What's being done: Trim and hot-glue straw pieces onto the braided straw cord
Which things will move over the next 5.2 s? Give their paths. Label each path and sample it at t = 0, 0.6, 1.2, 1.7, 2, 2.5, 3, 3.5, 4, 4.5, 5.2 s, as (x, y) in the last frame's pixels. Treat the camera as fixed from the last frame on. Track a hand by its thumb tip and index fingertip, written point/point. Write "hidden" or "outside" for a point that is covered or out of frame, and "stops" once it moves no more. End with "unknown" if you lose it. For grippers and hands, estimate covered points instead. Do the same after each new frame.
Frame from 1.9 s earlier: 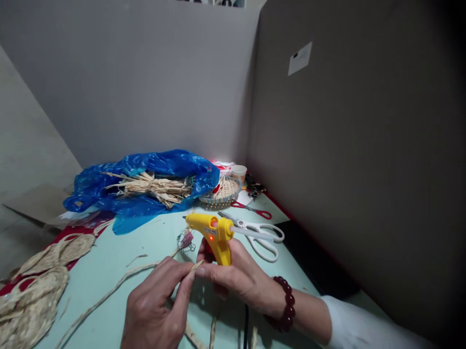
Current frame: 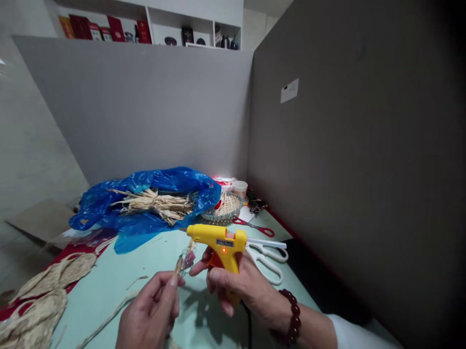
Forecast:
yellow hot glue gun: (222, 243) (215, 258) (209, 264) (208, 275) (213, 276) (208, 278) (211, 281) (212, 281) (213, 282) (217, 268) (221, 253)
braided straw cord: (174, 311) (148, 312) (147, 321) (150, 326) (150, 328) stops
right hand: (204, 273)/(202, 266) (207, 286)/(202, 310) (200, 296)/(220, 309) (185, 318)/(217, 311) (193, 317)/(211, 303) (193, 315)/(199, 302) (195, 312)/(212, 313) (196, 305)/(213, 315) (203, 307)/(216, 315) unknown

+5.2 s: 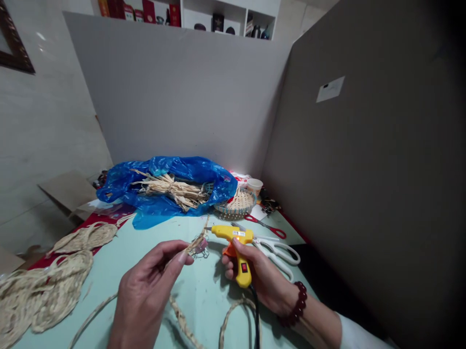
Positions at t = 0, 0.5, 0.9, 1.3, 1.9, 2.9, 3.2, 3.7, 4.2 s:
braided straw cord: (173, 301) (185, 270) (197, 274) (204, 280) (199, 286) (197, 281) (198, 285) (194, 337) (202, 287)
left hand: (185, 251)/(184, 248) (200, 265)/(200, 261) (210, 275)/(211, 271) (215, 282)/(218, 277) (217, 276)/(213, 290) (217, 271)/(211, 282) (219, 274)/(216, 287) (211, 272)/(210, 288) (220, 277)/(216, 284)
right hand: (231, 237)/(225, 257) (235, 240)/(251, 268) (234, 248)/(234, 264) (228, 272)/(229, 278) (232, 292)/(222, 290) (221, 286)/(216, 279) (226, 285)/(219, 286) (226, 299)/(213, 285) (218, 279)/(220, 292)

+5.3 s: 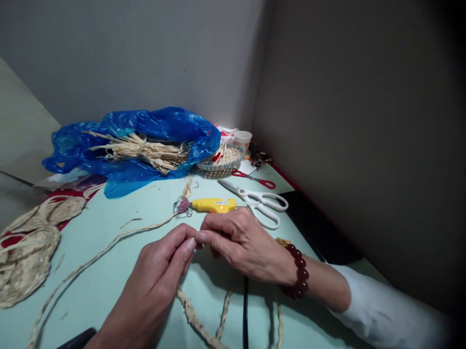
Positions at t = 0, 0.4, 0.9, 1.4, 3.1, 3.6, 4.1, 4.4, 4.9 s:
braided straw cord: (182, 297) (196, 235) (197, 237) (192, 230) (188, 227) (196, 239) (193, 232) (187, 237) (182, 248)
left hand: (197, 239)/(198, 257) (196, 232)/(198, 253) (197, 236)/(201, 243) (194, 233)/(193, 243) unknown
right hand: (191, 236)/(206, 253) (217, 189)/(204, 205) (202, 226)/(200, 230) (195, 224)/(196, 225) (189, 236)/(196, 233) (197, 221)/(209, 236) (192, 230)/(195, 233) (194, 239)/(201, 223) (210, 244)/(199, 265)

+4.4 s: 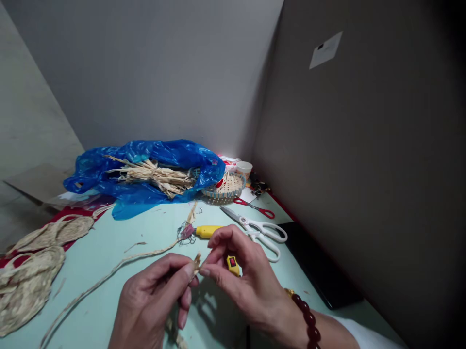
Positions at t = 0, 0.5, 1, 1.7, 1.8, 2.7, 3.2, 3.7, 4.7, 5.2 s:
braided straw cord: (195, 267) (191, 278) (204, 274) (202, 276) (205, 277) (198, 262) (194, 263) (196, 263) (189, 275) (196, 276)
left hand: (195, 263)/(196, 271) (200, 261)/(196, 263) (206, 268)/(203, 275) (209, 267)/(194, 260) (211, 269)/(193, 264) unknown
right hand: (202, 269)/(209, 253) (217, 275)/(209, 296) (215, 265)/(222, 277) (203, 267)/(220, 290) (204, 265)/(223, 290) (209, 254)/(209, 274) (200, 264)/(209, 285) (210, 265)/(211, 279) (208, 272)/(214, 279) (209, 264)/(212, 267)

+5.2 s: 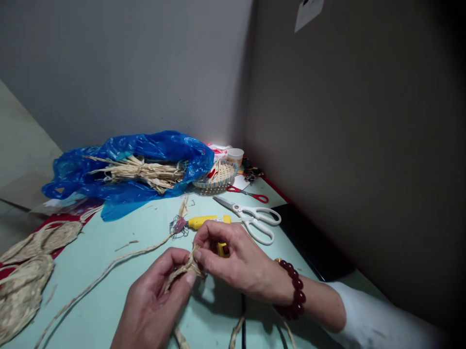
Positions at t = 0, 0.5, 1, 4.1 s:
braided straw cord: (183, 269) (178, 264) (185, 265) (116, 293)
left hand: (202, 264)/(195, 266) (190, 262)/(183, 263) (189, 254)/(185, 269) (119, 243)/(131, 244)
right hand: (197, 256)/(200, 259) (180, 267)/(190, 249) (195, 270)/(193, 258) unknown

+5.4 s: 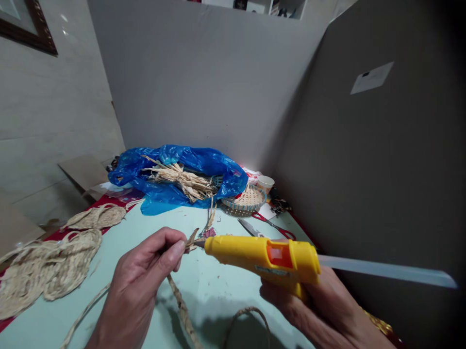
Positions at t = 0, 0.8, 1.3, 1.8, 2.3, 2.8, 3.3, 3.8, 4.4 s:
yellow hot glue gun: (271, 260) (267, 260) (264, 254) (247, 242) (245, 246) (241, 245) stops
braided straw cord: (175, 291) (177, 294) (176, 292) (165, 279) (170, 284) (170, 284) (166, 286) (190, 263) (227, 283)
left hand: (182, 241)/(184, 243) (187, 243)/(189, 247) (186, 238)/(188, 245) (172, 228)/(170, 235) (177, 232)/(177, 236) (181, 233)/(176, 237) (180, 234)/(172, 233) (210, 256)/(203, 263) (228, 275)/(224, 289)
right hand: (266, 279)/(254, 287) (267, 279)/(250, 285) (264, 278)/(253, 277) (249, 233)/(235, 255) (246, 237)/(236, 259) (244, 237)/(233, 253) (242, 237)/(230, 249) (231, 259)/(240, 280) (232, 276)/(245, 297)

